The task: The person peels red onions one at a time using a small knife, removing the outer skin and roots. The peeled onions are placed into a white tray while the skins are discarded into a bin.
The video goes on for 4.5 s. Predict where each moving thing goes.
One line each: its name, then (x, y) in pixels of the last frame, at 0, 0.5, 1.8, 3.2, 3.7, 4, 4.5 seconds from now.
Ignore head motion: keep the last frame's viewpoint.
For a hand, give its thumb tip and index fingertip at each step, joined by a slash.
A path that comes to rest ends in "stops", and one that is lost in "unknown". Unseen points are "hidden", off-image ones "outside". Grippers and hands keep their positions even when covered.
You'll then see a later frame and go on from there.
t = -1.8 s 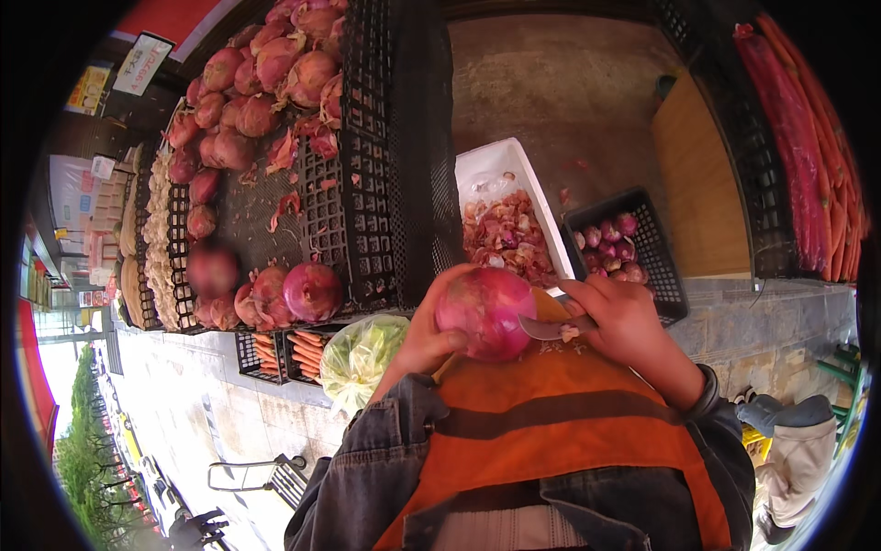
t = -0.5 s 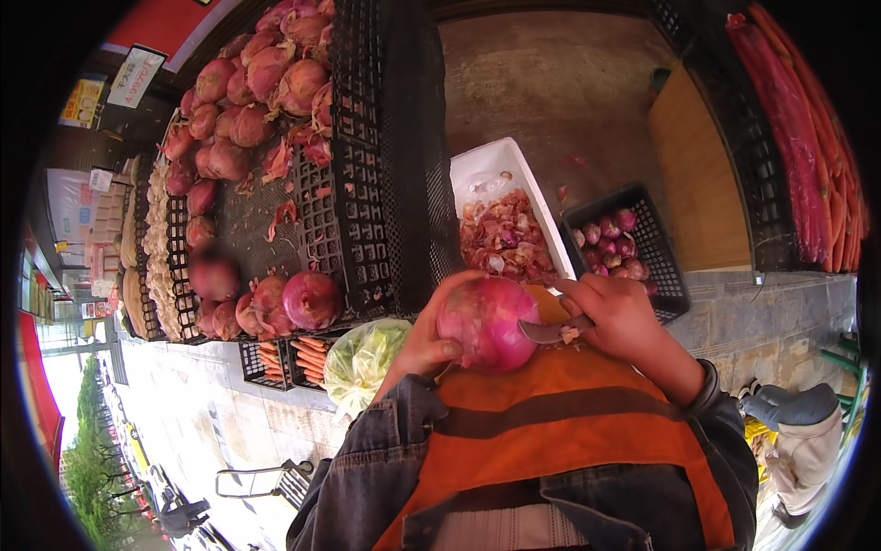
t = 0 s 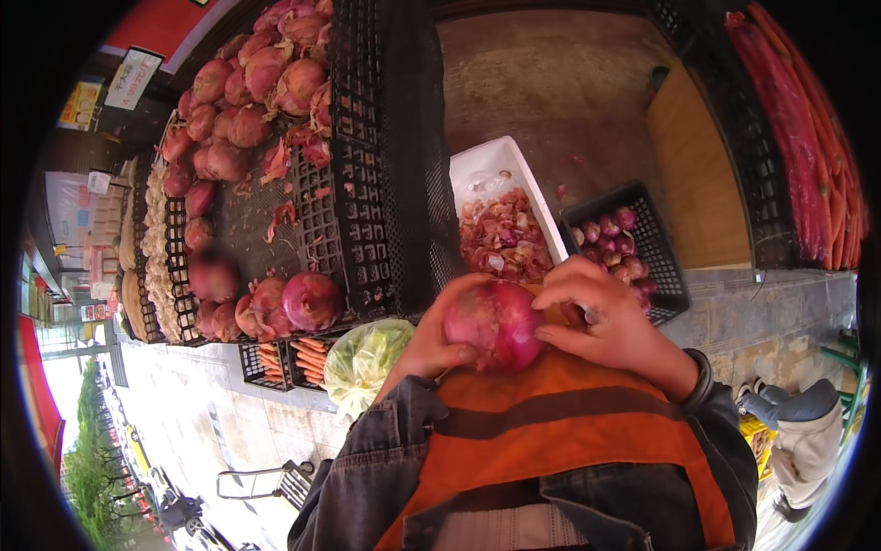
large red onion: (494, 325) (501, 337) (512, 357) (469, 335) (473, 335) (481, 335) (484, 341)
small curved knife: (580, 315) (550, 304) (539, 258) (523, 217) (542, 348) (542, 326) (539, 300)
left hand: (479, 357)/(488, 279) (489, 368)/(494, 291) (478, 399)/(509, 308) (450, 364)/(451, 297) (442, 343)/(467, 289) (448, 337)/(473, 291) (448, 339)/(476, 295)
right hand: (544, 331)/(540, 304) (551, 314)/(549, 306) (525, 304)/(520, 308) (520, 232)/(522, 214) (558, 354)/(553, 322) (549, 345)/(551, 313) (548, 327)/(550, 301)

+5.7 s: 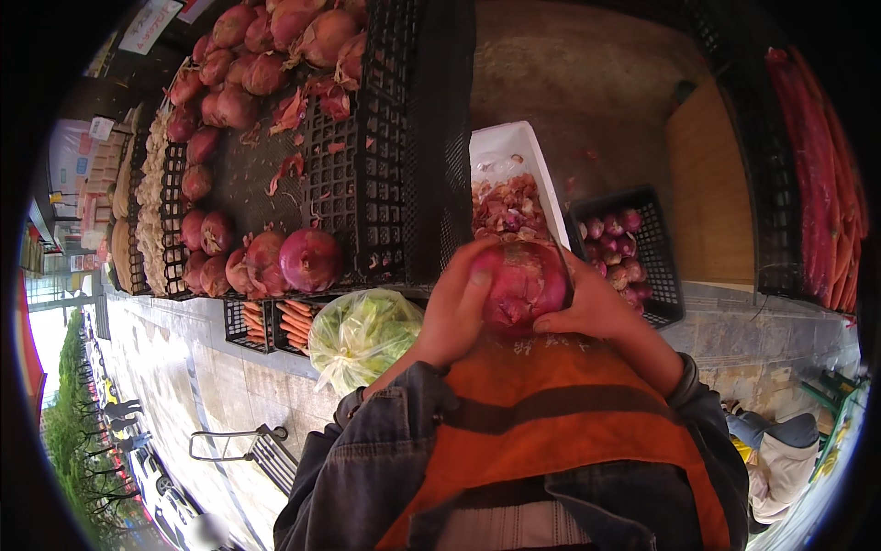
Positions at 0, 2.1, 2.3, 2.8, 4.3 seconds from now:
large red onion: (520, 285) (568, 268) (570, 259) (576, 255) (574, 286)
small curved knife: (564, 271) (628, 270) (628, 266) (639, 267) (615, 273)
left hand: (493, 274)/(493, 242) (519, 239)/(514, 219) (540, 281)/(524, 263) (524, 270)/(516, 264) (536, 305)/(535, 288)
right hand: (532, 326)/(528, 245) (576, 313)/(587, 233) (571, 307)/(593, 226) (572, 302)/(605, 226) (573, 327)/(585, 249)

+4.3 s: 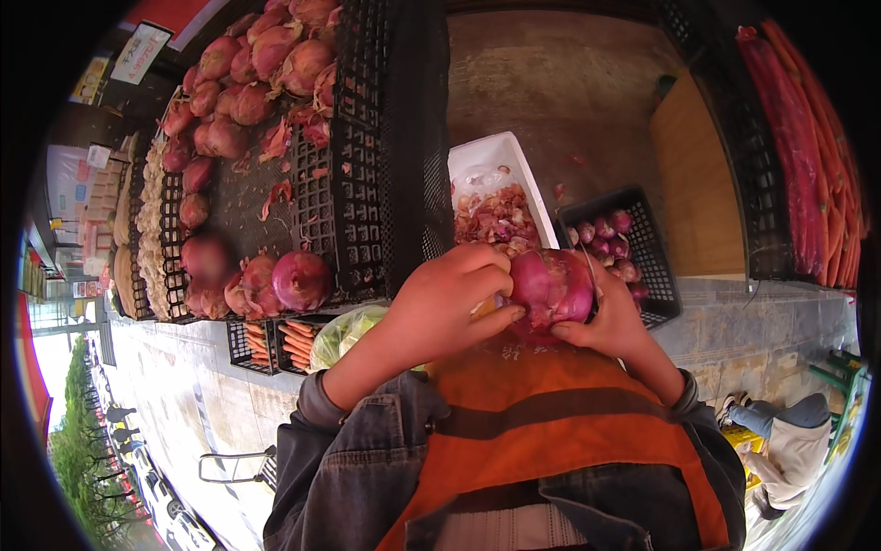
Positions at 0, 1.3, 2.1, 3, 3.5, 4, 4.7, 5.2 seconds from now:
large red onion: (551, 289) (551, 287) (551, 294) (515, 288) (471, 263) (482, 280) (503, 309) (498, 303)
small curved knife: (591, 273) (593, 276) (619, 294) (554, 263) (518, 298) (558, 249) (611, 202) (588, 247)
left hand: (509, 310)/(506, 293) (504, 287)/(498, 269) (473, 241)/(463, 237) (493, 293)/(507, 246) (469, 291)/(437, 229) (484, 310)/(452, 238) (502, 353)/(481, 264) (500, 347)/(470, 258)
right hand: (552, 330)/(560, 252) (550, 330)/(568, 246) (557, 344)/(572, 249) (531, 317)/(539, 230) (531, 321)/(537, 260) (550, 285)/(558, 236) (568, 214)/(570, 207) (529, 258)/(537, 254)

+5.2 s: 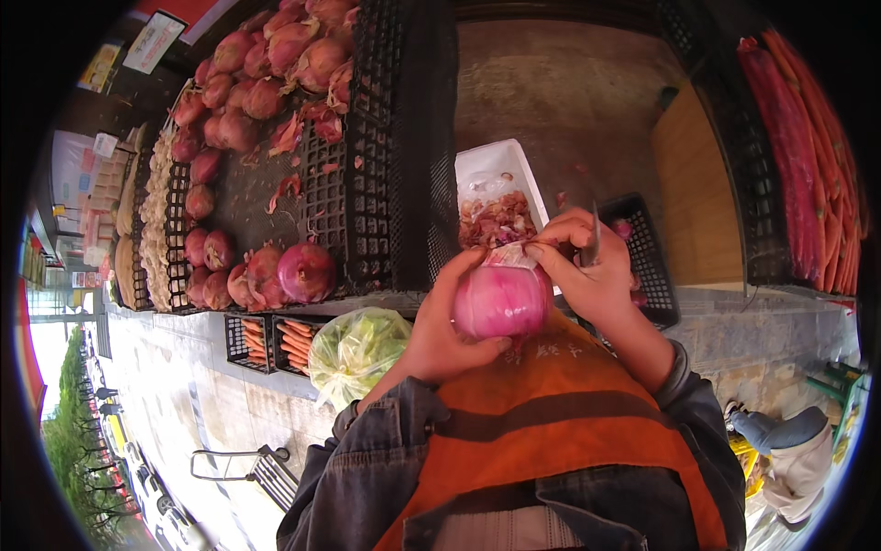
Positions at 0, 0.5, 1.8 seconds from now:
large red onion: (502, 298) (475, 281) (474, 277)
small curved knife: (592, 244) (532, 214) (557, 277)
left hand: (504, 342)/(477, 253) (458, 305)/(459, 247) (484, 312)/(441, 248)
right hand: (535, 253)/(542, 249) (535, 212)/(538, 193) (514, 297)/(521, 268)

